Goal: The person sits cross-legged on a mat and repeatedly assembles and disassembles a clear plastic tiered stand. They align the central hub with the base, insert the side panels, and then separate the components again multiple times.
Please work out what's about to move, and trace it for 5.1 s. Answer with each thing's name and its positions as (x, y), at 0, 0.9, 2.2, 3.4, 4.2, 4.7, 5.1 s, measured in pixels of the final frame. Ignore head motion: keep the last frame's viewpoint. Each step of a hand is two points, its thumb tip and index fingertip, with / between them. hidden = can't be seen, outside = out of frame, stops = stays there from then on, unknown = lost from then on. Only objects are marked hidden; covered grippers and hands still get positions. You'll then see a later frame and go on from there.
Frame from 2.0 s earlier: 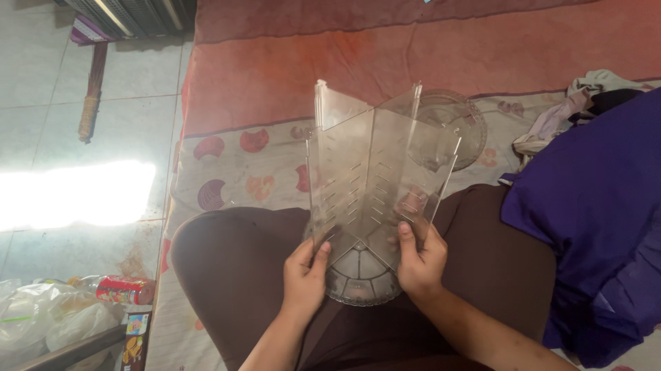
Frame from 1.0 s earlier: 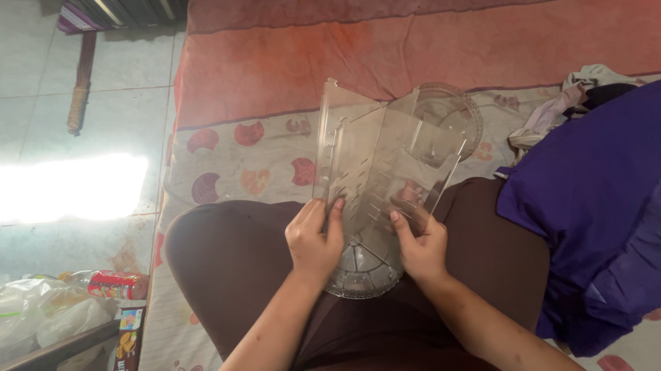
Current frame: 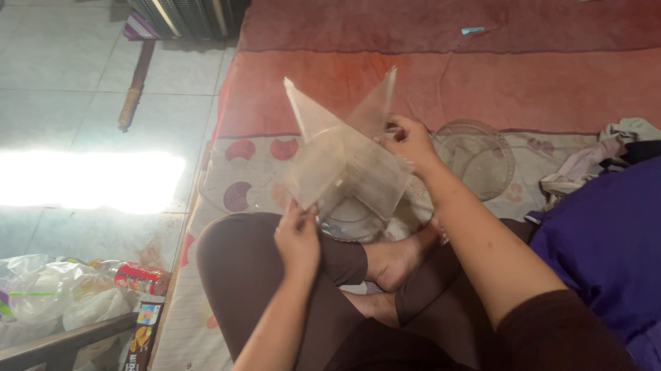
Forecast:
left hand: (312, 209)/(308, 203) (335, 217)/(323, 205) (340, 219)/(333, 209) (340, 220)/(331, 206) (347, 217)/(333, 198) (346, 218)/(342, 212) (344, 226)/(346, 201)
right hand: (376, 141)/(382, 121) (338, 205)/(339, 207) (344, 207)/(342, 207) (349, 220)/(341, 225) (356, 192)/(354, 195) (353, 187)/(354, 192) (354, 185)/(355, 192)

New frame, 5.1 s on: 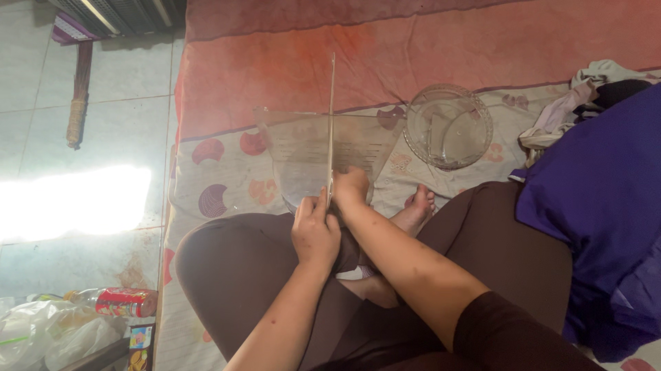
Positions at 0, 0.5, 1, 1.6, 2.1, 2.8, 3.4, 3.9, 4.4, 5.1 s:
clear plastic stand with round base and upright divider: (329, 163) (322, 163) (324, 165) (331, 170) (332, 177) (321, 171) (326, 168) (341, 158) (349, 149) (341, 162)
small clear fan-shaped shelf piece: hidden hidden (294, 190) (250, 205) (475, 118) (455, 146) stops
left hand: (328, 215)/(327, 188) (327, 206)/(322, 198) (304, 201)/(288, 190) (280, 224)/(253, 222) (347, 208)/(305, 178) (327, 209)/(314, 204) (318, 208)/(308, 210) (313, 203)/(288, 183) (312, 204)/(294, 190) (319, 193)/(314, 191)
right hand: (334, 171)/(337, 177) (330, 183)/(327, 187) (328, 211)/(346, 188) (326, 221)/(340, 220) (482, 141)/(480, 139) (441, 164)/(453, 164) (365, 183)/(367, 172) (369, 177)/(370, 173) (383, 165)/(380, 161) (368, 182)/(368, 175)

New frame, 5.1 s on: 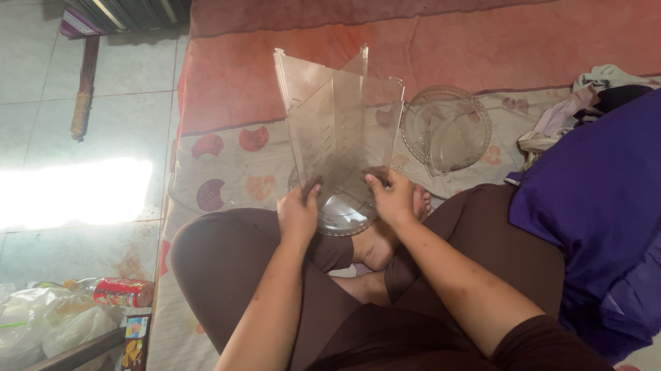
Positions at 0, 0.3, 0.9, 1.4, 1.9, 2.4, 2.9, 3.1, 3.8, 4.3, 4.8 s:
clear plastic stand with round base and upright divider: (341, 157) (339, 156) (344, 156) (357, 161) (317, 158) (237, 136) (293, 182) (305, 181) (330, 169) (345, 168) (352, 157)
left hand: (317, 187)/(313, 185) (319, 189)/(315, 187) (329, 209)/(323, 198) (337, 211)/(336, 194) (273, 174)/(242, 167) (237, 191)/(227, 179) (327, 243)/(327, 243) (340, 247)/(339, 244) (370, 247)/(368, 235) (386, 259)/(396, 247) (375, 217)/(374, 194)
right hand: (367, 177)/(367, 170) (367, 175)/(366, 169) (353, 106)/(365, 99) (399, 112)/(404, 111) (411, 147)/(415, 138) (410, 157)/(420, 165) (355, 220)/(352, 209) (366, 222)/(362, 215) (379, 216)/(376, 200) (422, 203)/(410, 198) (426, 197)/(408, 201)

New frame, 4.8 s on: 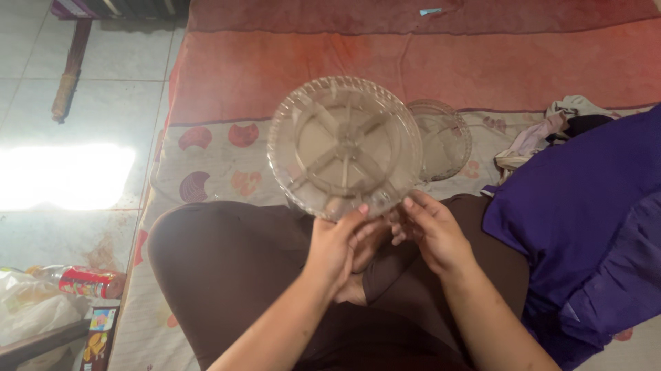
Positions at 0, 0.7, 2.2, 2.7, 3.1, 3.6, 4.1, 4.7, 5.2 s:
clear plastic stand with round base and upright divider: (346, 153) (355, 148) (338, 141) (335, 136) (327, 126) (320, 120) (322, 121) (311, 118) (285, 108)
left hand: (362, 210)/(363, 189) (340, 207)/(344, 182) (315, 168)/(311, 161) (311, 163)/(307, 167) (316, 180)/(312, 168) (314, 174)/(311, 162) (320, 177)/(304, 165) (293, 175)/(278, 156) (254, 173)/(252, 163)
right hand: (411, 197)/(394, 200) (417, 199)/(412, 208) (348, 209)/(335, 203) (353, 196)/(350, 181) (346, 191)/(343, 173) (327, 173)/(334, 170) (334, 179)/(342, 178) (413, 121)/(417, 123) (296, 189)/(304, 166)

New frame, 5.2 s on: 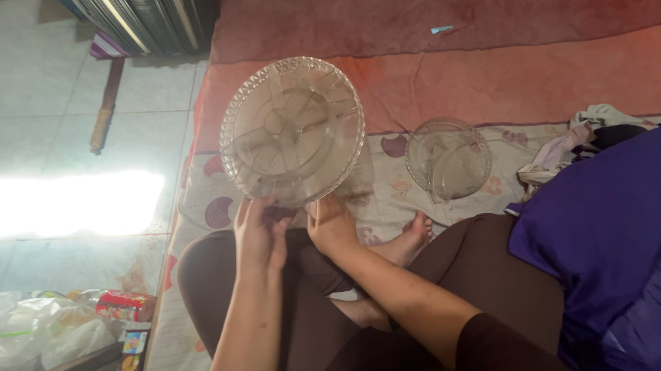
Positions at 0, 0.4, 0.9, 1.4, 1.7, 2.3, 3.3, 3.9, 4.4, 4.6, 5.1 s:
clear plastic stand with round base and upright divider: (293, 134) (213, 119) (132, 91) (160, 92) (237, 99) (333, 180) (342, 222) (326, 213) (370, 229) (379, 236) (347, 227)
clear slotted rectangular divider panel: (325, 175) (325, 167) (375, 179) (456, 160) (458, 161) (451, 168) stops
left hand: (266, 199)/(264, 189) (204, 201)/(206, 169) (140, 205)/(148, 180) (160, 198)/(169, 159) (218, 189)/(221, 161) (305, 245)/(289, 208) (298, 293)/(302, 244) (286, 291)/(290, 241) (325, 319)/(325, 267) (331, 327)/(332, 275) (289, 262)/(289, 220)
right hand: (307, 211)/(314, 188) (337, 211)/(333, 178) (376, 193)/(364, 162) (453, 173)/(439, 144) (447, 183)/(436, 154) (432, 176)/(435, 187) (387, 219)/(380, 190) (397, 263)/(388, 238) (395, 265)/(397, 231) (395, 257)/(394, 225) (390, 248)/(384, 232)

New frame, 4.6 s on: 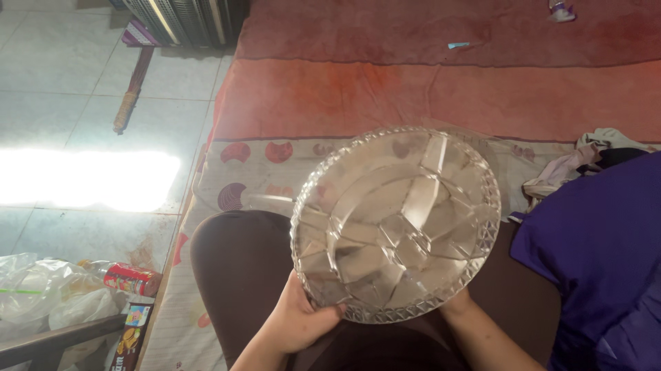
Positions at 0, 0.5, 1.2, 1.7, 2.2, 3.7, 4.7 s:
clear plastic stand with round base and upright divider: (393, 226) (361, 215) (368, 255) (383, 255) (387, 253) (386, 245) (384, 255)
left hand: (340, 306)/(345, 258) (305, 242)/(307, 203) (342, 269)/(331, 222) (335, 267)/(330, 218) (337, 268)/(328, 223) (340, 274)/(327, 227) (338, 286)/(327, 230)
right hand: (406, 249)/(407, 218) (400, 241)/(397, 225) (391, 236)/(394, 220) (372, 249)/(361, 225) (368, 241)/(363, 220) (369, 244)/(361, 214) (363, 271)/(350, 230)

